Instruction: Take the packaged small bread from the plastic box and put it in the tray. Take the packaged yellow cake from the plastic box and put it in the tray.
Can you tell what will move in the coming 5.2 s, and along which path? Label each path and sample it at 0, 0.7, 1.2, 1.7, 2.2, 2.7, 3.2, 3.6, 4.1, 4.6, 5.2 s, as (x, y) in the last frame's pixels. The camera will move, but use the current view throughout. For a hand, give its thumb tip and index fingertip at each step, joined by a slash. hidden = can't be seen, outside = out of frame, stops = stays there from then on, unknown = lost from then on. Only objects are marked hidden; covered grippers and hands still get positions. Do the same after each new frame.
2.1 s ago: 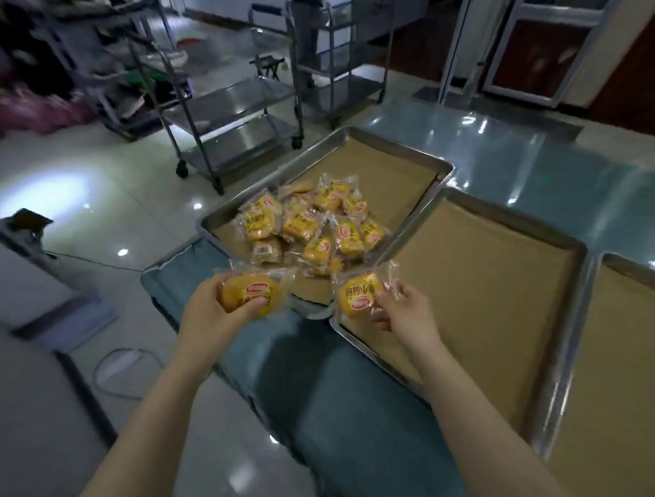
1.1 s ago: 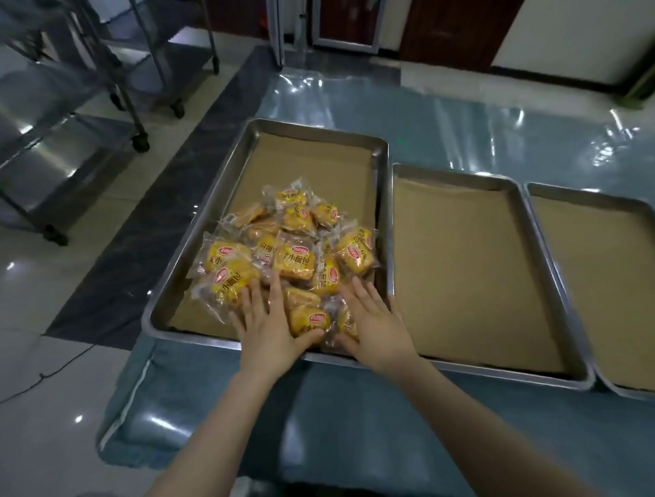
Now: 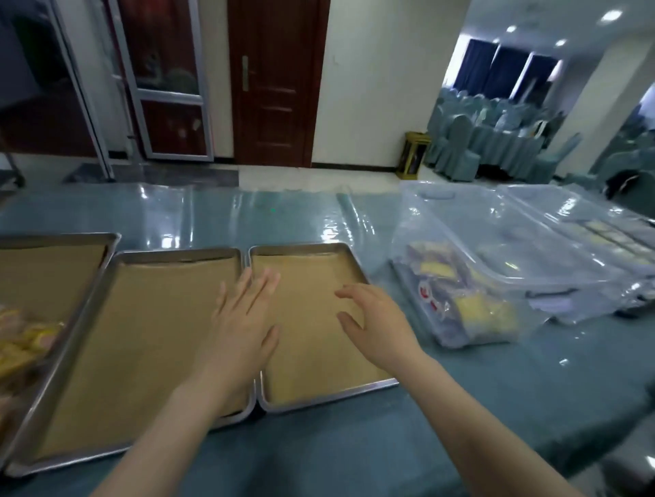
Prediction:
packaged yellow cake: hidden (444, 243) (444, 243) (444, 243) (435, 253) (460, 204) (468, 268) (473, 259) (481, 247) (474, 252) (469, 250)
packaged yellow cake: hidden (471, 249) (471, 249) (468, 260) (469, 242) (469, 224) (484, 267) (499, 278) hidden hidden hidden
packaged yellow cake: hidden (490, 273) (490, 273) (490, 273) (490, 273) (490, 273) (490, 273) (496, 284) (493, 254) (486, 255) (482, 254)
packaged yellow cake: hidden (448, 266) (448, 266) (448, 266) (448, 266) (448, 266) (448, 266) (448, 266) (448, 266) (454, 273) (468, 239)
left hand: (277, 321)/(275, 268) (426, 237)/(423, 210) (461, 205)/(460, 185) (454, 227)/(444, 215) (450, 228)/(441, 221) (458, 230)/(450, 218) (455, 234)/(446, 224) (450, 235)/(442, 226) (450, 240)/(440, 233) (452, 273)/(447, 264) (437, 248)/(437, 234)
right hand: (339, 314)/(336, 293) (517, 221)/(515, 211) (486, 237)/(476, 229) (461, 254)/(453, 246) (434, 252)/(432, 242) (463, 218)/(468, 206) (485, 268)/(465, 262) (499, 280)/(457, 258) (493, 243)/(480, 237) (483, 238)/(468, 235) (483, 236)/(467, 234)

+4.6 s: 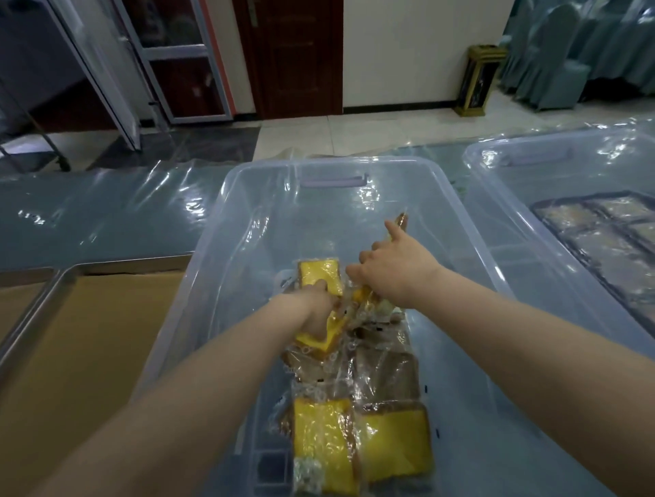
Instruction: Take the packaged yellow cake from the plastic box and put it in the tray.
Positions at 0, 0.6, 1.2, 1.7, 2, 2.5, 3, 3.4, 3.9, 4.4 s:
packaged yellow cake: (363, 297) (362, 289) (279, 215) outside (51, 417) (62, 409) (63, 417) stops
packaged yellow cake: hidden hidden (297, 223) (14, 357) (76, 413) (122, 400) (114, 401) stops
packaged yellow cake: (377, 309) (376, 302) (275, 256) outside (19, 447) outside outside stops
packaged yellow cake: hidden hidden (279, 239) outside (42, 432) (50, 468) (69, 458) stops
packaged yellow cake: (321, 334) (263, 305) (125, 237) outside outside outside outside stops
packaged yellow cake: (320, 276) (322, 276) (169, 174) outside outside (6, 396) stops
packaged yellow cake: (324, 444) (324, 444) (324, 444) (324, 444) (324, 444) (324, 444) (324, 444) (324, 444) (324, 444) (285, 400)
packaged yellow cake: (394, 444) (394, 444) (394, 444) (394, 444) (394, 444) (394, 444) (394, 444) (394, 444) (396, 443) (316, 402)
left hand: (321, 333)/(335, 306) (314, 279)/(316, 255) (175, 184)/(107, 159) outside outside outside outside (145, 373)/(158, 296) (243, 369)/(234, 292) (238, 369)/(234, 298)
right hand: (374, 275)/(352, 265) (381, 268)/(356, 261) (276, 252)/(297, 208) outside (52, 445)/(45, 415) outside/(57, 418) outside (276, 338)/(279, 317) (331, 453)/(343, 377) (323, 384)/(309, 365)

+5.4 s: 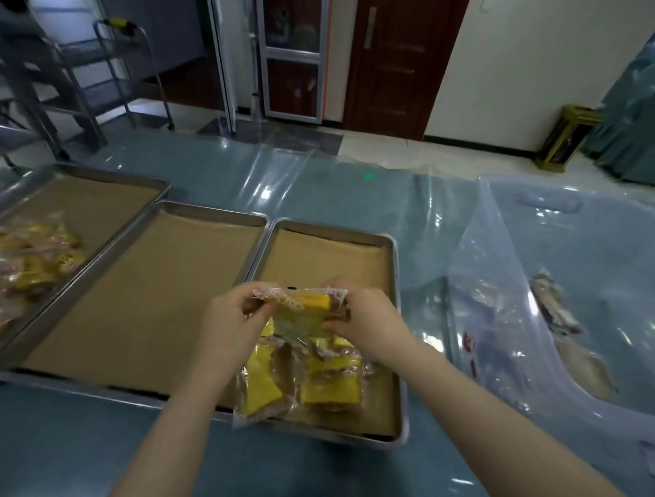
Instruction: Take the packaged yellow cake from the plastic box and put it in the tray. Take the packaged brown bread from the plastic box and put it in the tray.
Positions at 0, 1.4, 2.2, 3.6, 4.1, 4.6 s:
packaged yellow cake: (301, 310) (275, 334) stops
packaged yellow cake: (311, 303) (320, 293) stops
bunch of packaged brown bread: outside outside (585, 331) (558, 335) outside outside
pair of packaged brown bread slices: (549, 315) (549, 315) (549, 315) (549, 315) (549, 315) (508, 325)
left hand: (278, 302)/(287, 287) (524, 281)/(539, 233) (537, 300)/(547, 252) (526, 291)/(526, 262) (531, 291)/(522, 271) (501, 341)/(509, 313)
right hand: (320, 322)/(318, 287) (619, 312)/(613, 300) (528, 358)/(501, 329) (526, 323)/(528, 308) (623, 279)/(625, 255) (611, 283)/(592, 262)

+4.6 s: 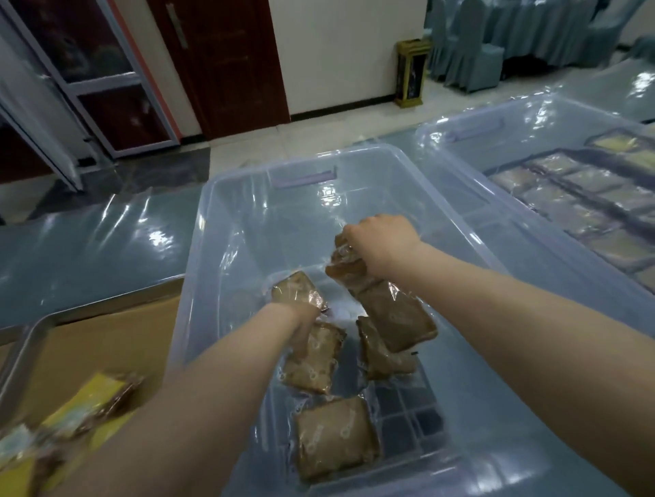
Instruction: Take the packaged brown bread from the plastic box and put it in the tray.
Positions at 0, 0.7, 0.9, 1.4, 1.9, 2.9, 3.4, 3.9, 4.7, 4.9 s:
bunch of packaged brown bread: (384, 297) (408, 378) (410, 382) (407, 386) (378, 316) outside outside outside outside outside
pair of packaged brown bread slices: (307, 333) (306, 310) (315, 319) (320, 311) (303, 248) outside outside outside outside outside
left hand: (300, 358)/(317, 312) (290, 292)/(290, 278) (310, 307)/(307, 284) (311, 302)/(304, 288) (290, 230)/(287, 213) outside outside outside outside outside
right hand: (370, 249)/(350, 232) (383, 351)/(376, 324) (386, 356)/(365, 319) (381, 366)/(364, 324) (366, 292)/(358, 256) outside outside outside outside outside

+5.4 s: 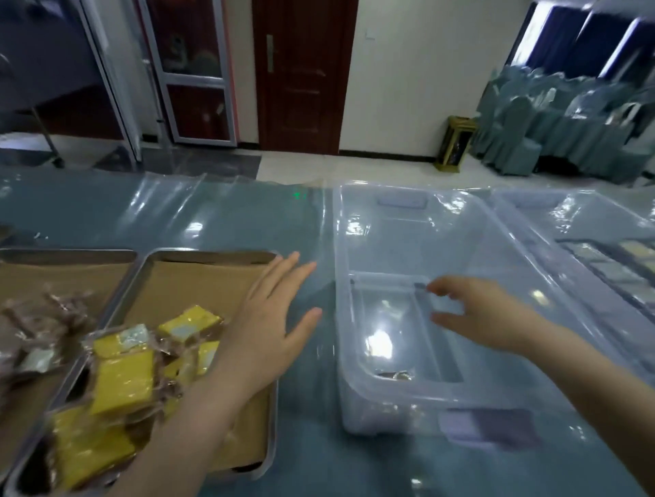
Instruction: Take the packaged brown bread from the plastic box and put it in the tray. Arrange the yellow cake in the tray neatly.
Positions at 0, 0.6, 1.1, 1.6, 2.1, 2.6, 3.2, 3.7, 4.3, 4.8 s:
packaged yellow cake: (121, 341) (121, 341) (121, 341) (121, 341) (121, 341) (121, 341) (121, 341) (126, 339) (134, 269) (175, 293)
packaged yellow cake: (189, 324) (189, 324) (189, 324) (189, 324) (189, 324) (189, 324) (189, 324) (188, 319) (219, 303) (233, 289)
packaged brown bread slice: (394, 376) (388, 394) (386, 320) (321, 263) (35, 318) outside outside outside stops
left hand: (319, 303)/(315, 258) (361, 308)/(348, 264) (361, 313)/(349, 272) (276, 317)/(267, 268) outside outside outside (97, 332)/(106, 305) (123, 272)/(120, 252) (186, 299)/(190, 287)
right hand: (430, 316)/(426, 288) (395, 407)/(368, 351) (394, 331)/(396, 299) (325, 299)/(337, 234) (24, 360)/(75, 279) outside (158, 360)/(145, 353) (171, 360)/(179, 329) (223, 306)/(230, 278) (217, 304)/(220, 281)

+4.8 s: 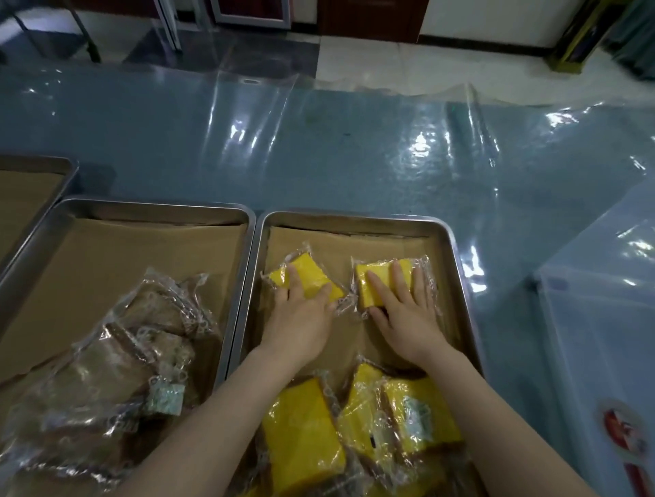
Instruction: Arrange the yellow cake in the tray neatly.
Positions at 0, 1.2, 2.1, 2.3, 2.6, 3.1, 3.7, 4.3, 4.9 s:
packaged yellow cake: (422, 414) (422, 414) (430, 489) (432, 471) (401, 333) (399, 325) (413, 326) (417, 317) (411, 316)
packaged yellow cake: (305, 280) (310, 245) stops
packaged yellow cake: (302, 436) (302, 436) (296, 436) (292, 428) (270, 362) (295, 303) (308, 335) (313, 309) (315, 316)
packaged yellow cake: (387, 282) (396, 251) (397, 257) stops
left hand: (334, 301)/(329, 276) (355, 255)/(336, 216) outside/(331, 430) (298, 458)/(315, 408) (240, 356)/(251, 327) (265, 300)/(276, 281) (305, 358)/(311, 338) (320, 340)/(355, 305) (342, 342)/(352, 295)
right hand: (369, 305)/(369, 269) (364, 280)/(374, 239) (417, 464)/(417, 432) (421, 428)/(433, 421) (424, 343)/(415, 338) (379, 353)/(384, 331) (386, 351)/(393, 340) (372, 328)/(390, 288) (378, 327)/(396, 292)

